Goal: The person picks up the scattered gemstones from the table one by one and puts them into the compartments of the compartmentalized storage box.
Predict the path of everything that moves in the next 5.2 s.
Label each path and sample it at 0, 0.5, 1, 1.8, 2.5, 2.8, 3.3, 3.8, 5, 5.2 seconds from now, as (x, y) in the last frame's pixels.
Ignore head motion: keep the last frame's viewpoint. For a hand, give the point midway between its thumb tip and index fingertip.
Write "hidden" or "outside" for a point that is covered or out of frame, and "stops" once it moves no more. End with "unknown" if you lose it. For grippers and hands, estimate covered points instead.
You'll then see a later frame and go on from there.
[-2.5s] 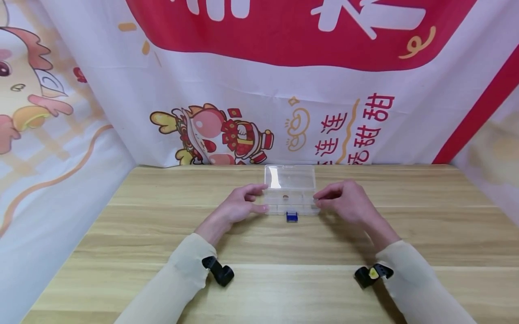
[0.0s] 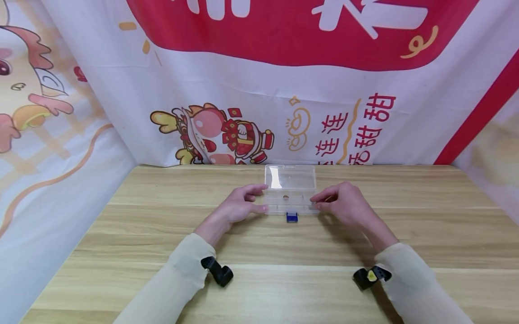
right hand: (310, 204) (310, 204) (310, 204) (311, 201) (328, 194) (336, 197) (349, 205) (356, 217) (353, 214) (347, 211)

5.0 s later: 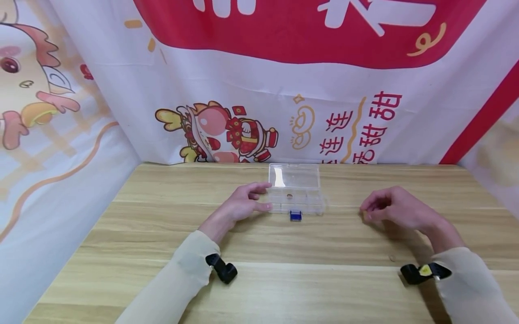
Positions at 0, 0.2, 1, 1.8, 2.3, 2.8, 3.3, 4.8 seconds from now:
small amber gemstone: (364, 213) (355, 210) (347, 202) (344, 195) (340, 194) (334, 196) (327, 198) (312, 199)
right hand: (358, 214) (352, 210) (343, 200) (339, 195) (334, 193) (328, 195) (324, 196) (309, 199)

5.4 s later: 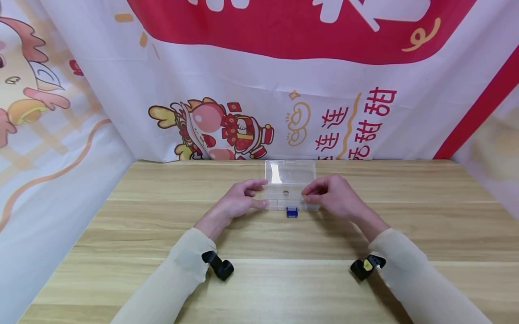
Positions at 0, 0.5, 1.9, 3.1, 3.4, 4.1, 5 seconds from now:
right hand: (301, 197) (300, 198) (300, 199) (336, 189) (358, 198) (372, 221) (371, 220)

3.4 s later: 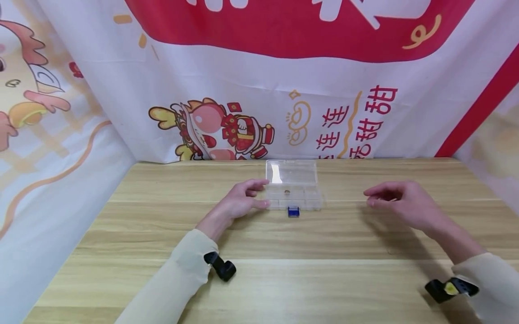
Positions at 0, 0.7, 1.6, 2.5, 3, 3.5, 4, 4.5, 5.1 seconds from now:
small pale gemstone: hidden (378, 219) (378, 218) (380, 218) (379, 214) (378, 212) (377, 212) (364, 204) (350, 194)
right hand: (360, 197) (374, 220) (373, 219) (375, 215) (374, 213) (373, 208) (372, 209) (359, 201) (342, 192)

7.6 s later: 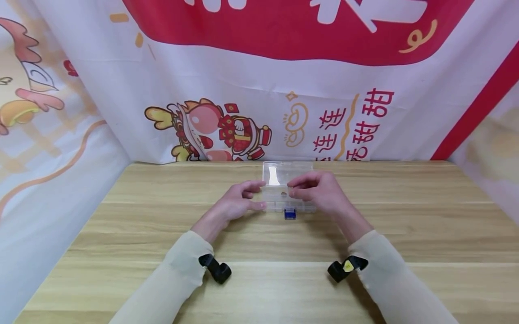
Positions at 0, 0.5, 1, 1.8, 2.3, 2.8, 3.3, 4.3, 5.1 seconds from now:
small pale gemstone: (289, 189) (284, 195) (284, 198) (284, 199) (284, 199) (284, 199) hidden hidden hidden
right hand: (285, 188) (282, 197) (282, 197) (281, 199) (281, 199) (281, 199) (281, 199) (291, 191) (349, 192)

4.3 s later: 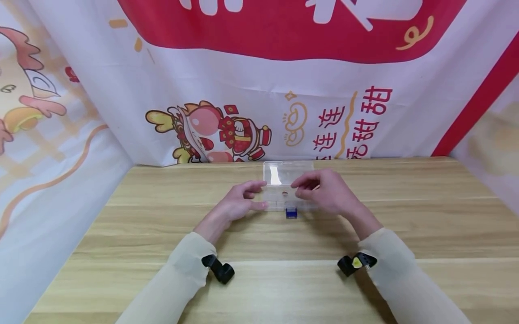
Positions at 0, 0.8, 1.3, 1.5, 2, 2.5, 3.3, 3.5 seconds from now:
right hand: (291, 190) (349, 190) (369, 211) (376, 228) (377, 245) stops

